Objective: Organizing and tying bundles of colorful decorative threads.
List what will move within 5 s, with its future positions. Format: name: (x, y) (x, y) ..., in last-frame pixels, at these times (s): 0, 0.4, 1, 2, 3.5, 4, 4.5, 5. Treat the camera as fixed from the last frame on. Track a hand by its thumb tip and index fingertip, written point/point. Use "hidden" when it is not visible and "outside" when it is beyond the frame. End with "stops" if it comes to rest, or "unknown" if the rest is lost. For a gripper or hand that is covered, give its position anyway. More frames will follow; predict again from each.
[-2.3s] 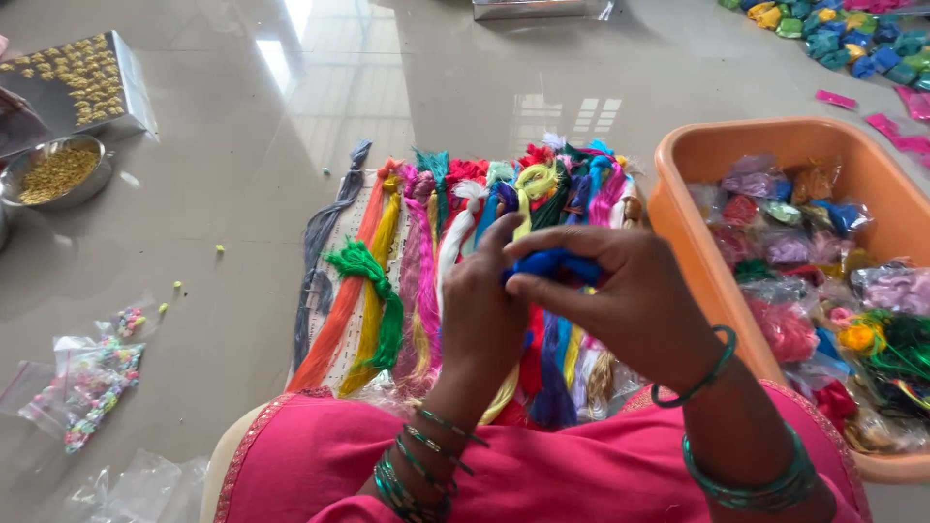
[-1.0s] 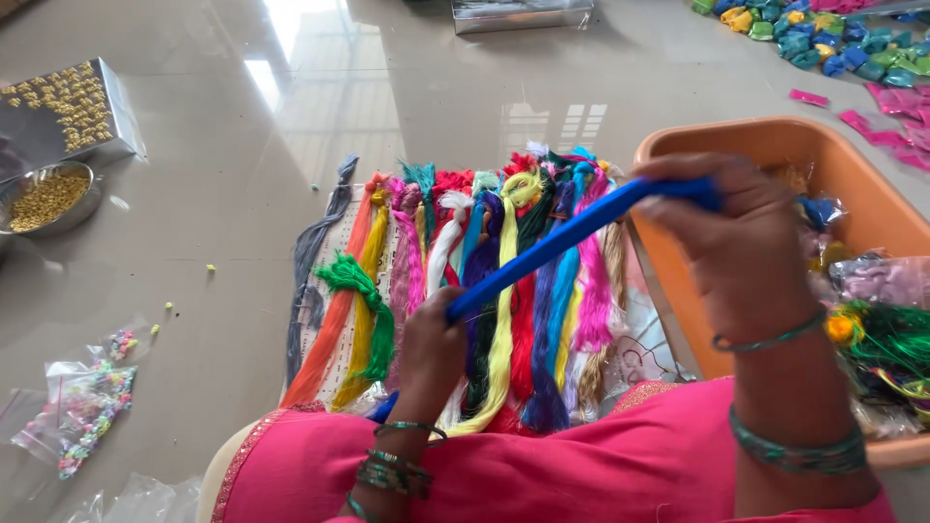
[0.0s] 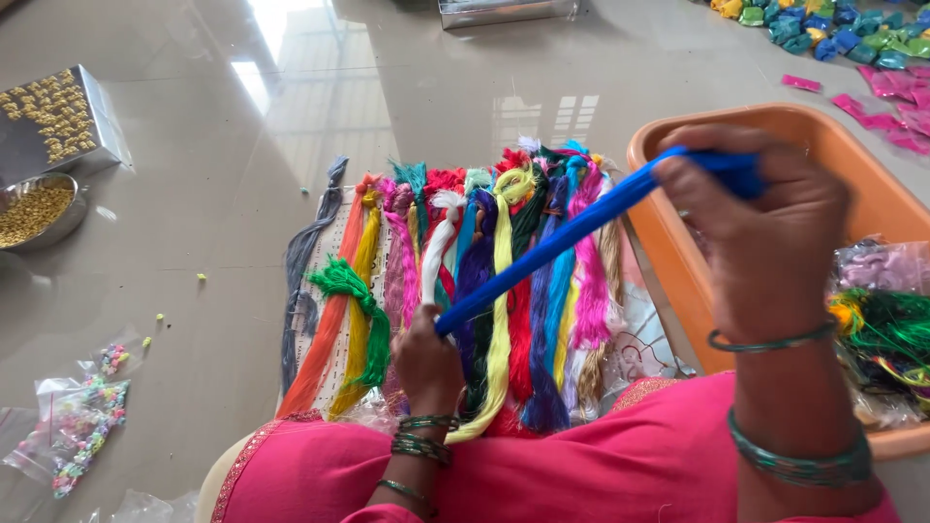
royal blue thread bundle: (570, 235) (587, 264) (593, 214) (592, 222) (518, 308) (558, 285) (551, 329) (538, 281)
left hand: (443, 327)/(443, 304) (480, 357)/(438, 296) (388, 295)/(400, 287) (407, 320)/(411, 310) (388, 300)/(385, 284) (524, 380)/(529, 395) (519, 418)/(502, 429) (516, 402)/(508, 420)
right hand: (661, 170)/(675, 143) (642, 167)/(652, 144) (744, 131)/(762, 111) (722, 135)/(746, 114) (583, 242)/(571, 214) (638, 195)/(631, 176) (583, 245)/(581, 241) (577, 170)/(583, 158)

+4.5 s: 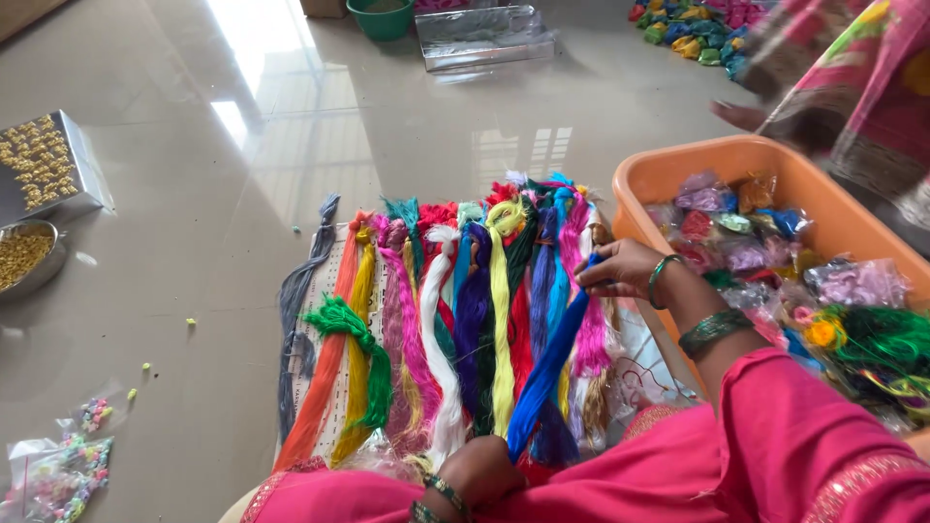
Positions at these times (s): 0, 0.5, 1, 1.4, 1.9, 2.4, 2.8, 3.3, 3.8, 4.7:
royal blue thread bundle: (554, 357) (532, 304) (512, 322) (484, 327) stops
left hand: (523, 450)/(506, 462) (520, 433)/(512, 452) (523, 442)/(506, 447) (494, 414)/(464, 404) (465, 354)/(459, 353) (470, 363)/(465, 361) (471, 370)/(464, 366) (473, 368)/(465, 364) (476, 380)/(465, 371) (476, 382)/(465, 370)
right hand: (583, 273)/(581, 269) (575, 200)/(580, 188) (636, 165)/(638, 152) (818, 219)/(810, 222) (736, 272)/(755, 273) (719, 289)/(709, 292) (729, 278)/(744, 267) (726, 283)/(764, 267) (737, 271)/(745, 275) (754, 290)/(779, 288)

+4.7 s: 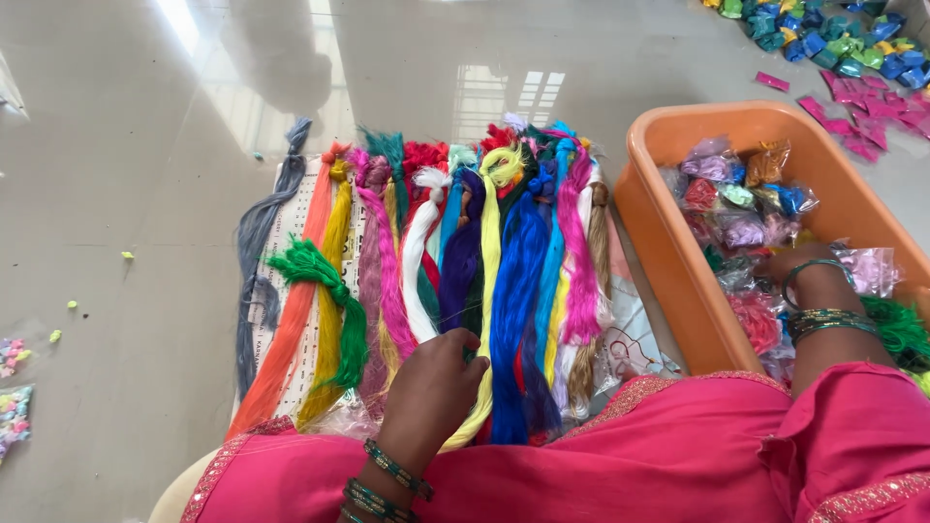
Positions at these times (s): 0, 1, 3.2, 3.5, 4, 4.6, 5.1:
dark green thread bundle: (741, 272) (460, 300) (531, 283) (508, 294) (458, 316) (472, 338) (455, 325)
small clear plastic bag: (738, 269) (465, 283) hidden hidden hidden hidden hidden
left hand: (485, 359)/(471, 344) (453, 300)/(468, 292) (52, 499)/(3, 486) (424, 324)/(392, 274) (441, 308)/(448, 293) (442, 304)/(469, 312) (425, 299)/(447, 318)
right hand: (753, 272)/(777, 271) (484, 262)/(488, 266) (549, 259)/(538, 234) (526, 278)/(514, 245) (494, 301)/(477, 277) (491, 306)/(476, 291) (474, 343)/(456, 307)

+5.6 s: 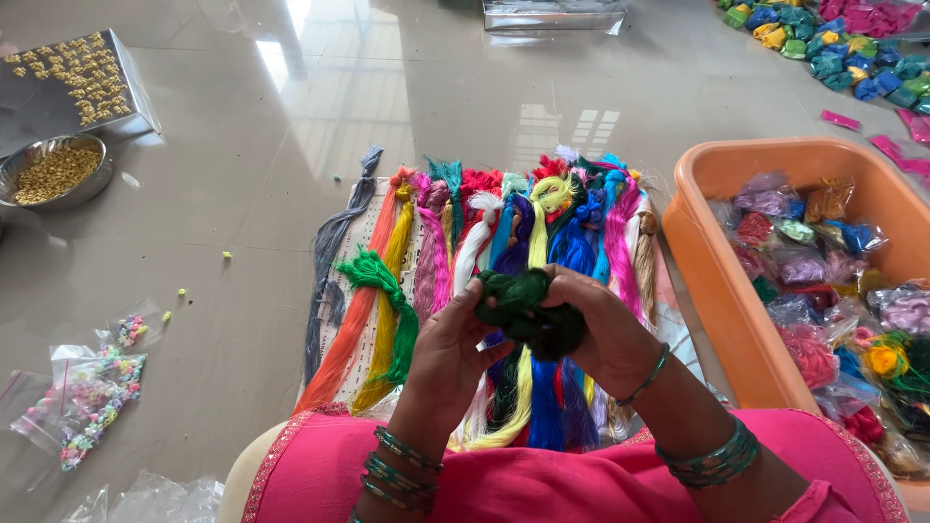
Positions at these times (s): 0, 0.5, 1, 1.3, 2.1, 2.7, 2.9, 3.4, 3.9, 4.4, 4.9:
dark green thread bundle: (526, 309) (519, 326) (492, 323) (485, 340) (522, 295) (512, 274) (506, 273) (499, 295) (445, 344) (489, 315) (509, 290)
left hand: (469, 290)/(491, 299) (452, 279)/(473, 290) (448, 283)/(478, 298) (471, 301)/(482, 349) (443, 347)/(454, 345) (376, 297)/(387, 290) (372, 298)/(380, 293) (361, 294)/(368, 288) (414, 292)/(418, 297) (379, 289)/(384, 285) (403, 311)/(419, 319)
right hand: (545, 291)/(531, 284) (539, 293)/(521, 327) (536, 296)/(516, 278) (511, 369)/(476, 267) (621, 233)/(596, 247) (645, 235)/(624, 234) (649, 238)/(618, 235) (641, 231)/(606, 263) (524, 404)/(488, 342) (516, 350)/(506, 346) (557, 279)/(546, 290)

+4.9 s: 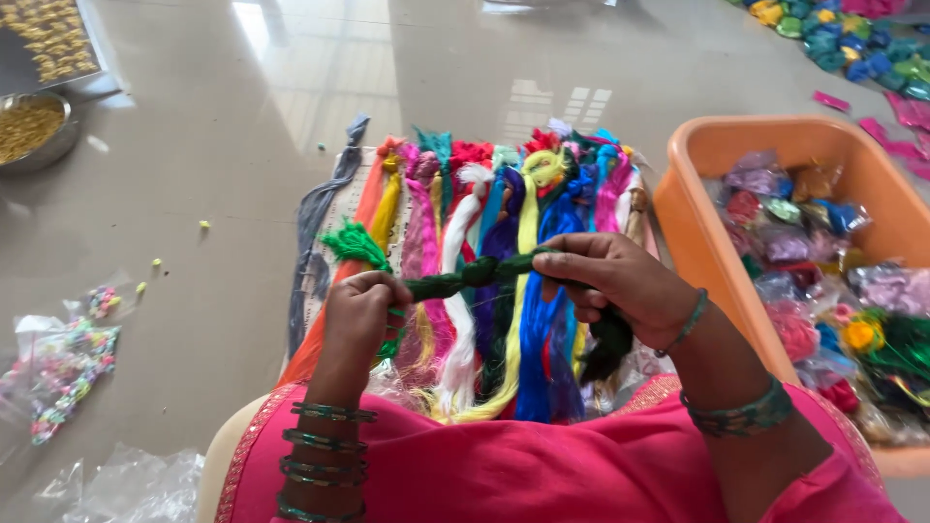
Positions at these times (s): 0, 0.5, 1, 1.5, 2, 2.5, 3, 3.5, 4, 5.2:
dark green thread bundle: (501, 269) (529, 295) (510, 298) (510, 294) (515, 345) (515, 345) (516, 328) (527, 339) (499, 289) (496, 283)
left hand: (393, 289)/(409, 297) (511, 310)/(503, 261) (476, 296)/(488, 296) (504, 307)/(501, 305) (506, 327)/(508, 338) (508, 323)/(504, 346) (519, 338)/(495, 320) (524, 310)/(518, 311) (459, 261)/(475, 273) (453, 258)/(463, 269)
right hand: (551, 257)/(539, 268) (523, 258)/(508, 288) (514, 327)/(485, 275) (540, 296)/(522, 319) (545, 378)/(528, 327) (529, 373)/(516, 336) (534, 350)/(531, 315) (536, 330)/(528, 295) (523, 278)/(509, 259) (537, 275)/(516, 267)

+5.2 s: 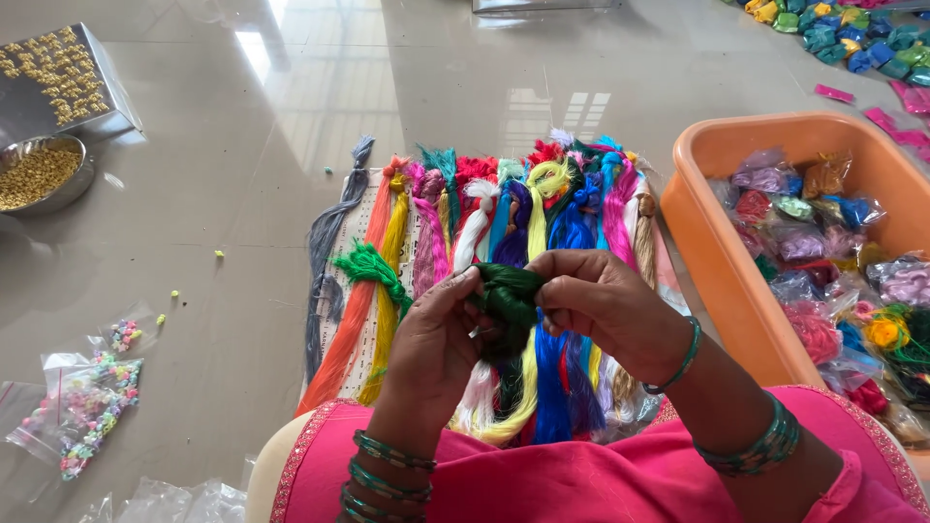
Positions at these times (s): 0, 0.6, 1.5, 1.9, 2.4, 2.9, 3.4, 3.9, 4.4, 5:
dark green thread bundle: (506, 298) (521, 278) (514, 268) (513, 282) (517, 284) (445, 291) (442, 274) (443, 278) (439, 283) (413, 309)
left hand: (462, 275)/(473, 285) (487, 283)/(502, 296) (477, 287)/(476, 286) (462, 287)/(469, 301) (481, 276)/(506, 315) (333, 259)/(347, 250) (307, 274)/(314, 266) (308, 275)/(312, 267) (307, 277)/(323, 268) (363, 249)/(429, 249)
right hand: (546, 287)/(525, 281) (530, 295)/(544, 286) (571, 249)/(550, 257) (581, 237)/(556, 239) (526, 285)/(502, 304) (511, 334)/(507, 295) (549, 286)/(529, 263) (555, 263)/(534, 249) (576, 238)/(536, 260) (556, 248)/(547, 298)

